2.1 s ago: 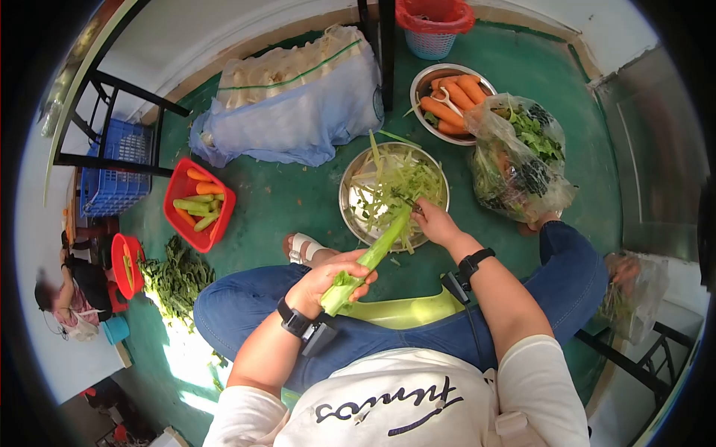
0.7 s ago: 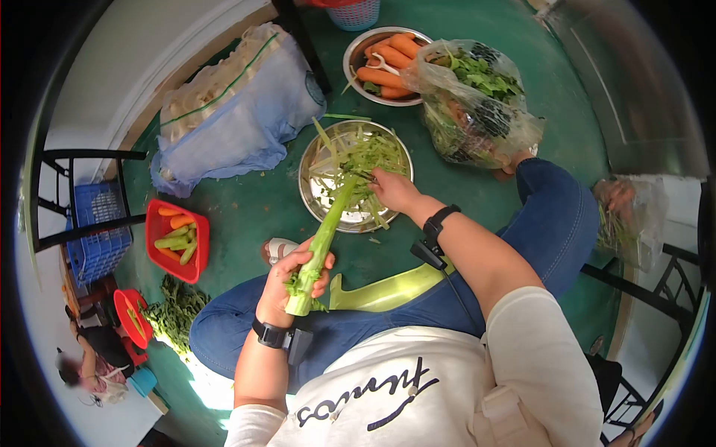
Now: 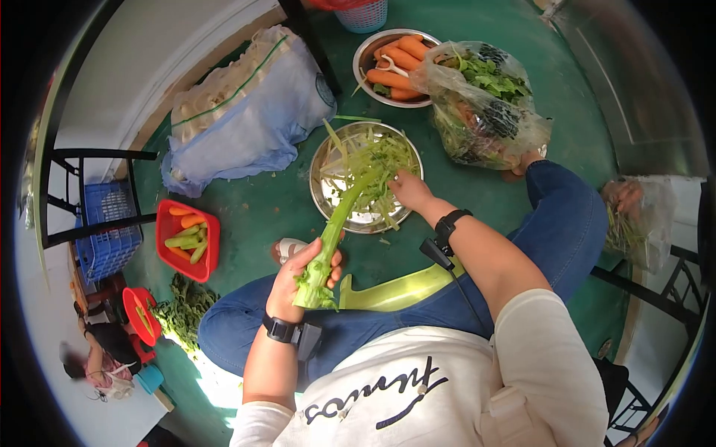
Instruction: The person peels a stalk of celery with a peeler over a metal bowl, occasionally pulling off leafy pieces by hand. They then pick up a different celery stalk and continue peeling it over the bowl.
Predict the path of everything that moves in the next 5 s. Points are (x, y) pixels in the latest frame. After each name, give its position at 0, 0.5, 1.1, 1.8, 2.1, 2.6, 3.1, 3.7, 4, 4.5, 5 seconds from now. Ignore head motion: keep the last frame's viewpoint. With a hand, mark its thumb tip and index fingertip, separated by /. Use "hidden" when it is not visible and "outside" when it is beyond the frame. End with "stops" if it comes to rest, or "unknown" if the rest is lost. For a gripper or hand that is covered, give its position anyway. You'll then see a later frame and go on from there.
long green vegetable stalk: (331, 236) (328, 234) (321, 239) (324, 244) (326, 243) (325, 237) (324, 243) (321, 239) (323, 236) (314, 192) (343, 190)
metal peeler knife: (393, 179) (398, 192) (366, 182) (357, 187) (360, 184) (386, 171) (359, 181) (394, 194) (391, 158) (344, 188) (364, 210)
left hand: (317, 239)/(340, 236) (310, 243)/(333, 243) (312, 238)/(334, 233) (313, 240)/(343, 234) (315, 241)/(343, 235) (311, 242)/(340, 236) (312, 242)/(343, 236) (309, 243)/(337, 237) (311, 234)/(334, 232) (297, 216)/(327, 213) (344, 222)/(360, 217)
right hand: (390, 183)/(399, 182) (395, 194)/(403, 189) (372, 193)/(380, 188) (375, 196)/(374, 189) (379, 192)/(380, 185) (389, 184)/(395, 179) (373, 188)/(379, 182) (391, 189)/(398, 185) (382, 181)/(386, 172) (342, 216)/(341, 202) (344, 191)/(341, 202)

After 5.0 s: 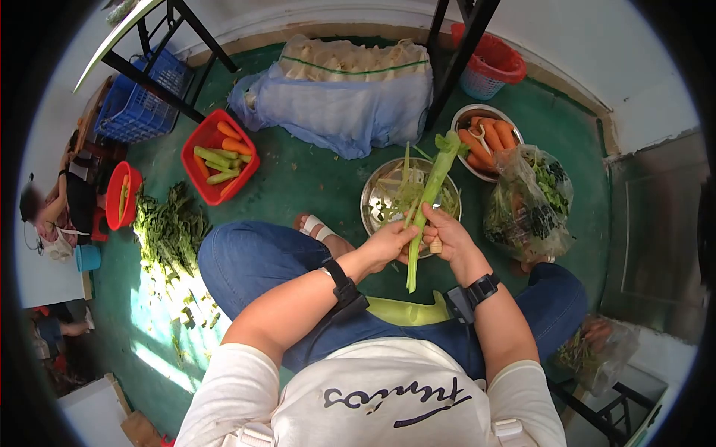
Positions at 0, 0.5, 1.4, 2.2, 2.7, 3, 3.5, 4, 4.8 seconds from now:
long green vegetable stalk: (427, 205) (447, 215) (402, 220) (394, 238) (394, 228) (400, 231) (393, 224) (397, 226) (395, 233)
metal peeler knife: (431, 229) (449, 235) (428, 211) (422, 232) (439, 224) (432, 201) (422, 205) (408, 217) (412, 224)
left hand: (419, 228)/(428, 232) (404, 206)/(411, 214) (399, 219)/(403, 223) (389, 234)/(401, 240) (388, 230)/(393, 235) (402, 240)/(402, 227) (399, 232)/(398, 220) (397, 230)/(401, 231) (390, 237)/(393, 240)
right hand: (426, 206)/(415, 213) (446, 214)/(437, 218) (429, 225)/(436, 220) (424, 237)/(431, 236) (434, 227)/(440, 230) (422, 206)/(417, 217) (412, 216)/(417, 220) (418, 230)/(422, 225) (417, 235)/(422, 234)

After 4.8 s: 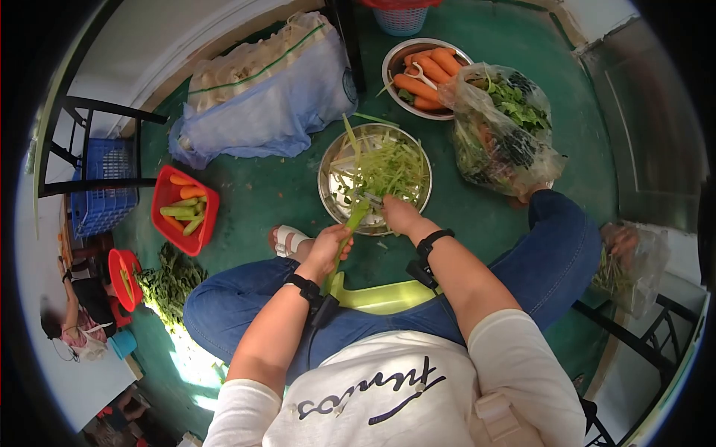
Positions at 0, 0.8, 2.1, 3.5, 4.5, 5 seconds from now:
metal peeler knife: (374, 201) (398, 191) (382, 191) (402, 217) (375, 186) (406, 195)
right hand: (383, 210)/(389, 207) (400, 200)/(406, 197) (388, 201)/(393, 196) (400, 217)/(407, 225) (388, 198)/(395, 194) (403, 198)/(412, 196)

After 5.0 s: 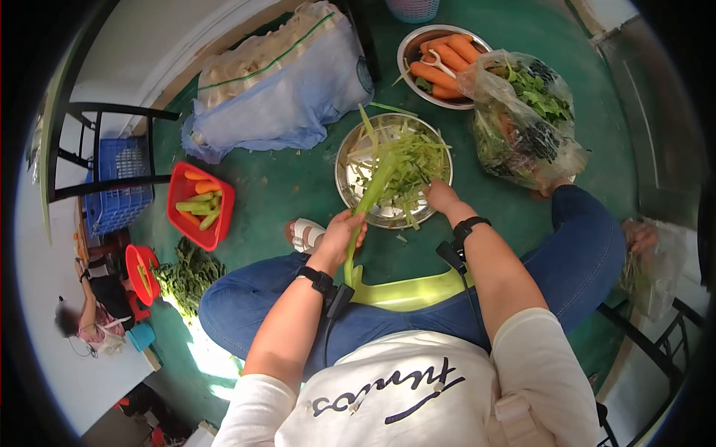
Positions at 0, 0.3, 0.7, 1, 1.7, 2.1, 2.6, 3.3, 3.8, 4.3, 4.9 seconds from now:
metal peeler knife: (425, 188) (414, 188) (409, 185) (406, 190) (406, 178) (399, 180) (395, 181) (406, 173) (382, 183) (404, 175) (408, 192)
left hand: (363, 213)/(364, 218) (358, 208)/(363, 209) (360, 208)/(364, 202) (363, 210)/(360, 206) (365, 219)/(366, 218) (364, 218)/(361, 218) (369, 221)/(369, 219) (363, 211)/(365, 211) (372, 212)/(373, 209) (373, 217)/(370, 222) (373, 217)/(370, 220)
right hand: (423, 191)/(431, 188) (409, 189)/(416, 190) (403, 195)/(406, 200) (401, 195)/(407, 193) (418, 193)/(424, 189) (409, 198)/(413, 193) (410, 196)/(414, 191) (413, 188)/(421, 186) (401, 191)/(401, 187) (414, 190)/(420, 187) (405, 193)/(413, 194)

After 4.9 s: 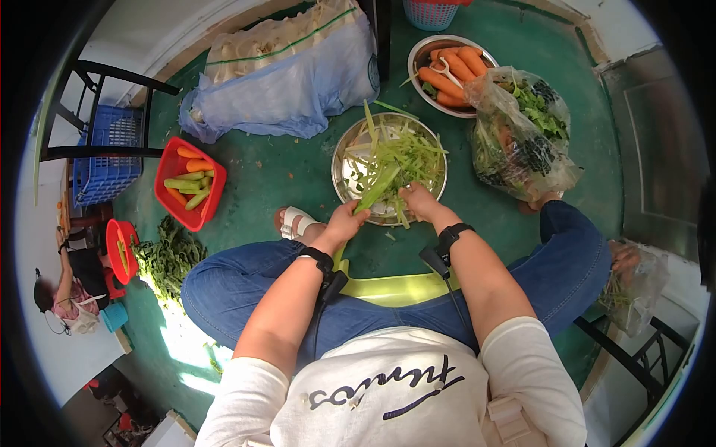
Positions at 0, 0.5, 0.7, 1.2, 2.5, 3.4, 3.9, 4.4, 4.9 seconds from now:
metal peeler knife: (404, 190) (404, 181) (405, 193) (411, 176) (396, 170) (397, 178) (412, 171) (431, 163) (393, 171)
right hand: (402, 191)/(409, 192) (404, 193)/(413, 192) (404, 194)/(412, 197) (400, 173)/(403, 179) (409, 185)/(415, 181) (406, 191)/(414, 187) (400, 179)/(415, 173) (424, 157)/(429, 165) (402, 189)/(410, 183)

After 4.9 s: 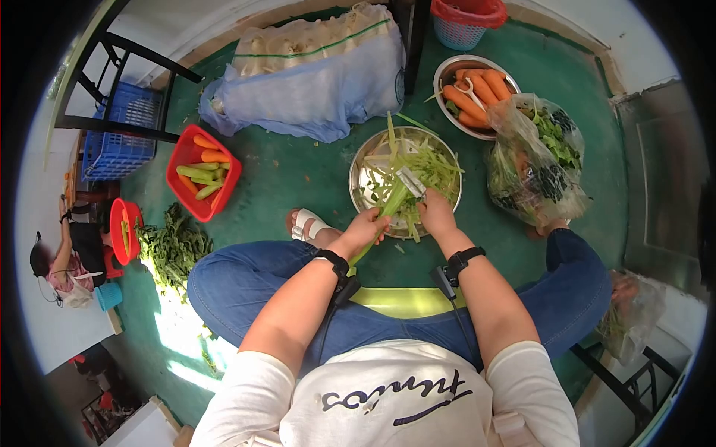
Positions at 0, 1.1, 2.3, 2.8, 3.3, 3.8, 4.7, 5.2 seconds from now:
long green vegetable stalk: (386, 212) (386, 221) (387, 220) (389, 223) (390, 222) (388, 213) (394, 228) (387, 218)
metal peeler knife: (412, 184) (401, 200) (391, 211) (412, 206) (440, 218) (438, 203) (429, 206) (421, 198)
left hand: (391, 219)/(389, 223) (395, 226)/(391, 230) (396, 226)/(393, 228) (396, 230)/(393, 232) (394, 230)/(391, 234) (394, 219)/(390, 221) (398, 236)/(393, 238) (392, 223)/(389, 226)
right hand: (419, 203)/(427, 198) (414, 214)/(422, 208) (409, 217)/(417, 213) (417, 214)/(424, 210) (439, 216)/(446, 218) (430, 208)/(436, 209) (430, 215)/(436, 215) (423, 211)/(430, 207)

